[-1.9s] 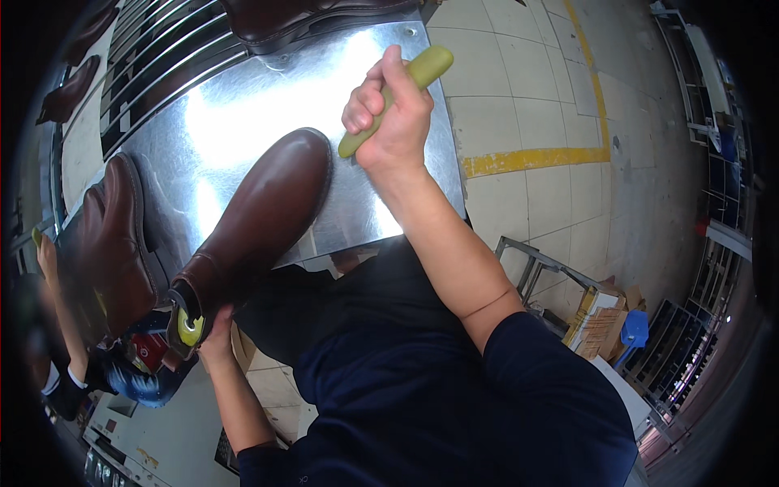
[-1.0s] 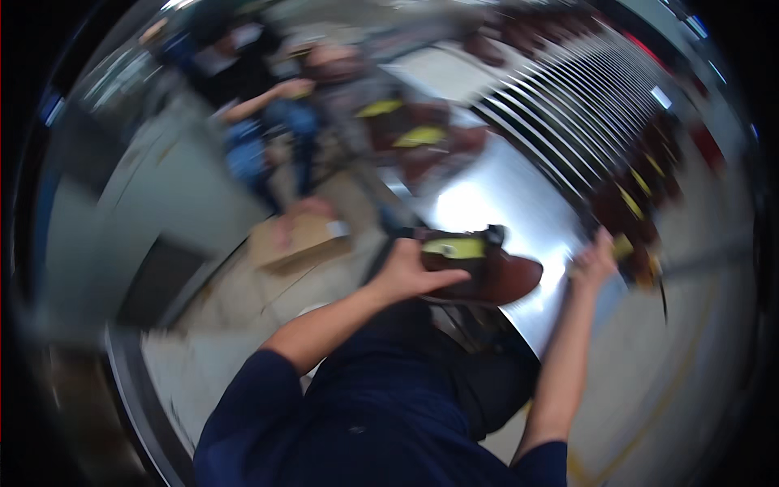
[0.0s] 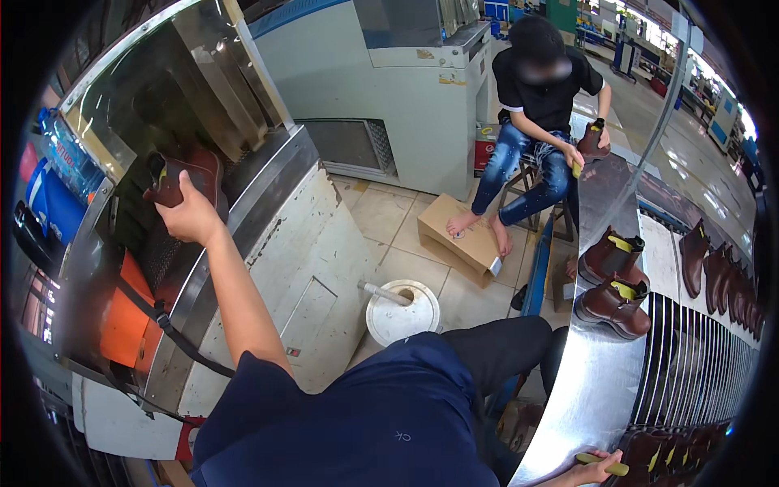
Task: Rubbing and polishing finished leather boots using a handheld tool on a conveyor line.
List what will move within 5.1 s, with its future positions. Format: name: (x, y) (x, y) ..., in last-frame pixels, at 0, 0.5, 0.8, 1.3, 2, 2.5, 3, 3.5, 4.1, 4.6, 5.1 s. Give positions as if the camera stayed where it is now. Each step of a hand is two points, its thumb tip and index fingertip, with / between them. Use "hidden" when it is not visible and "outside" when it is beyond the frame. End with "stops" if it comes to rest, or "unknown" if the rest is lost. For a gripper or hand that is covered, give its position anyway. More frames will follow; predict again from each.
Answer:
olive-green rubbing stick: (602, 464) (601, 465) (601, 466) (601, 466) (602, 465) hidden hidden hidden hidden hidden (635, 420)
brown leather ankle boot: (180, 185) (150, 197) (144, 201) (159, 181) hidden hidden hidden hidden hidden hidden hidden
left hand: (181, 173)/(159, 195) (163, 180)/(133, 202) (156, 190)/(135, 211) (172, 178)/(141, 191) (206, 181)/(208, 160) (198, 175)/(206, 157) (167, 166)/(169, 157) (167, 185)/(156, 180) (165, 189)/(157, 184) (162, 167)/(169, 170) (233, 108)/(239, 114)
right hand: (622, 454)/(617, 457) (617, 452)/(611, 458) (621, 450)/(613, 455) (617, 457)/(613, 455) (625, 453)/(612, 453) (625, 455)/(619, 458) (615, 475)/(627, 470) (631, 470)/(634, 460) (632, 440)/(647, 448) (642, 409)/(646, 417) (623, 417)/(619, 422)

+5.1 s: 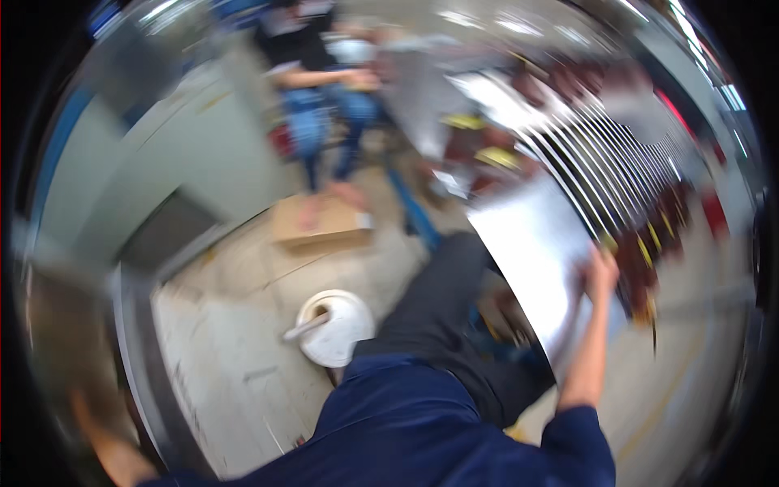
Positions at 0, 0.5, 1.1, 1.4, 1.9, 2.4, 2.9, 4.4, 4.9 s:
olive-green rubbing stick: (607, 247) (611, 278) (603, 269) (608, 277) (610, 277) (613, 289) (575, 284) (596, 276) (593, 248)
brown leather ankle boot: (497, 170) (497, 170) (526, 188) (563, 237) (546, 256) (499, 284) (481, 302) (542, 270) (542, 271)
left hand: (71, 285)/(79, 284) (174, 183)/(180, 183) (512, 197)/(508, 178) (545, 240)/(536, 198) (538, 232)/(540, 217) (483, 280)/(494, 262) (473, 288)/(487, 277) (528, 267)/(547, 260) (529, 269)/(546, 257)
right hand: (596, 253)/(595, 258) (600, 274)/(600, 277) (597, 266)/(595, 271) (598, 271)/(597, 274) (600, 270)/(599, 273) (603, 277)/(605, 276) (580, 267)/(572, 262) (587, 257)/(583, 257) (589, 234)/(585, 235)

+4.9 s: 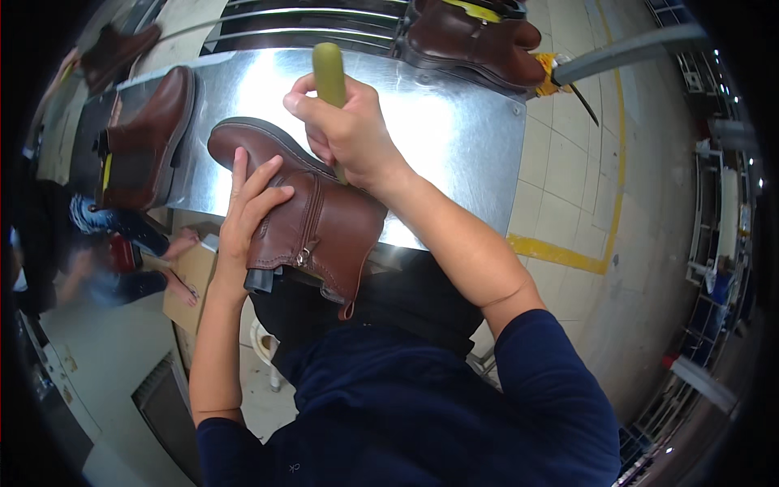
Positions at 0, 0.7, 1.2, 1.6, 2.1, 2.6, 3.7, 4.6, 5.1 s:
olive-green rubbing stick: (332, 107) (405, 146) (323, 98) (390, 140) (435, 186) (442, 166) (430, 147) (434, 170) (401, 215)
right hand: (297, 104)/(301, 103) (377, 119)/(372, 122) (284, 103)/(288, 99) (352, 136)/(346, 153) (420, 178)/(400, 194) (447, 137)/(420, 163) (420, 127)/(405, 150) (434, 146)/(413, 167) (357, 209)/(364, 204)

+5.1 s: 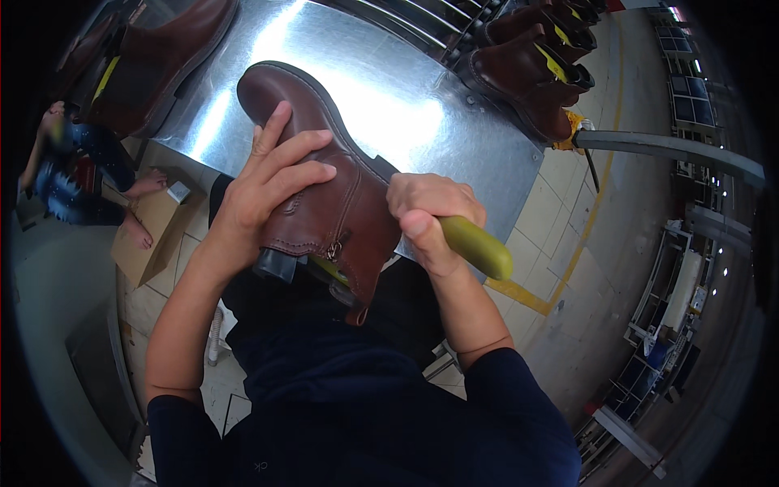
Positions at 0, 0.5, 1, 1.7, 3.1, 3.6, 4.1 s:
olive-green rubbing stick: (453, 234) (498, 243) (454, 199) (488, 221) (495, 144) (509, 161) (509, 161)
brown leather ankle boot: (323, 189) (330, 174) (325, 182) (320, 182) (391, 164) (366, 132) (506, 316)
brown leather ankle boot: (152, 67) (152, 67) (152, 67) (152, 67) (152, 67) (152, 67) (150, 48)
left hand: (308, 200)/(334, 168) (320, 204)/(339, 157) (322, 206)/(337, 158) (318, 185)/(333, 145) (266, 121)/(247, 93) (139, 82)/(129, 67) (170, 43)/(142, 51)
right hand: (406, 213)/(408, 208) (491, 225)/(465, 221) (404, 187)/(410, 189) (475, 200)/(456, 196) (482, 151)/(503, 132) (339, 146)/(408, 107) (521, 372)/(540, 353)

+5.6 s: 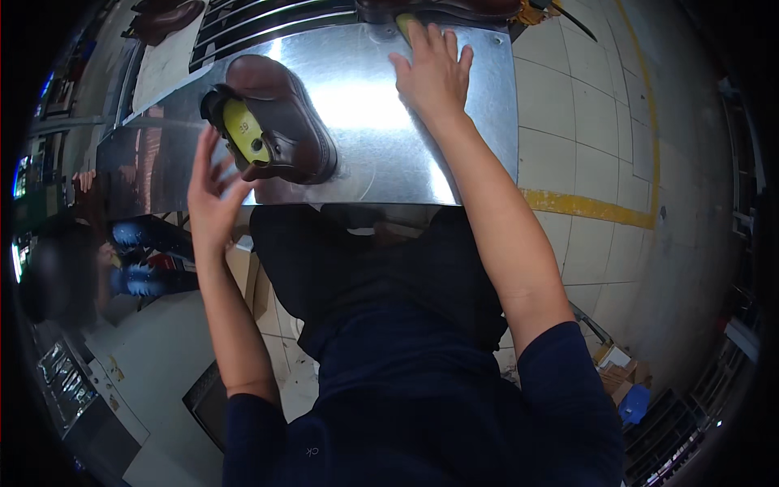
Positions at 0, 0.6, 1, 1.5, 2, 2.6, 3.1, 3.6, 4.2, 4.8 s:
olive-green rubbing stick: (411, 34) (392, 39) (328, 111) (238, 138) (281, 137) (324, 131) (409, 123) (379, 107) (196, 137) outside
brown leather ankle boot: (270, 124) (276, 202) (284, 249) (285, 257) (273, 249) (259, 247) (272, 213) (268, 209) (272, 203) (244, 179)
left hand: (258, 176)/(212, 129) (295, 250)/(245, 208) (312, 285)/(267, 258) (286, 280)/(279, 262) (301, 280)/(266, 249) (289, 268)/(279, 233) (291, 258)/(307, 223) (295, 250)/(304, 218) (309, 249)/(311, 222) (271, 181)/(256, 139)
right hand: (403, 59)/(412, 33) (400, 59)/(403, 22) (327, 99)/(323, 81) (280, 112)/(278, 116) (300, 95)/(294, 109) (322, 100)/(327, 101) (413, 91)/(417, 94) (404, 68)/(403, 71) (219, 108)/(228, 102) unknown

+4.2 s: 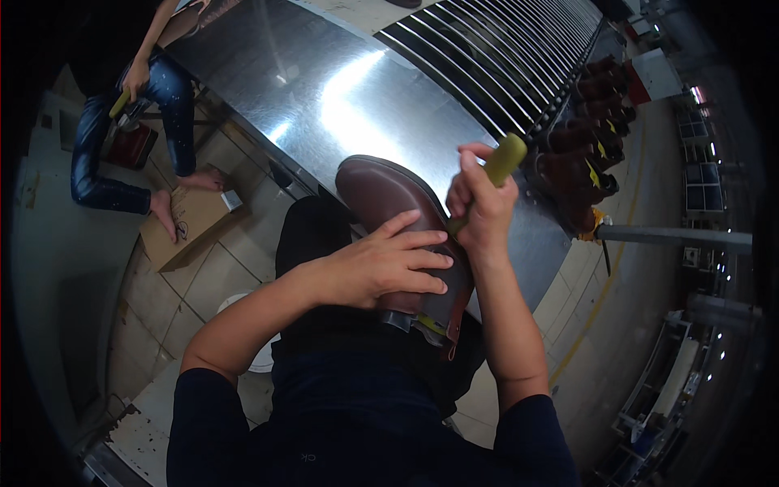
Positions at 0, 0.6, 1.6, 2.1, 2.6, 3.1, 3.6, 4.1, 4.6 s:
olive-green rubbing stick: (486, 185) (607, 115) (501, 119) (516, 198) (526, 280) (527, 294) (519, 190) (507, 187) (508, 183)
brown leather ankle boot: (408, 243) (433, 219) (418, 187) (420, 194) (476, 213) (454, 203) (423, 234) outside hidden
left hand: (405, 298)/(444, 289) (445, 241)/(465, 206) (403, 168)/(400, 159) (400, 162)/(404, 159) (505, 208)/(477, 146) (459, 124)/(458, 112) (407, 248)/(393, 202) outside unknown
right hand: (468, 155)/(464, 152) (629, 98)/(594, 63) (504, 93)/(491, 96) (515, 169)/(488, 179) (540, 262)/(513, 267) (538, 274)/(523, 268) (517, 169)/(510, 162) (506, 165)/(500, 157) (504, 162)/(496, 156)

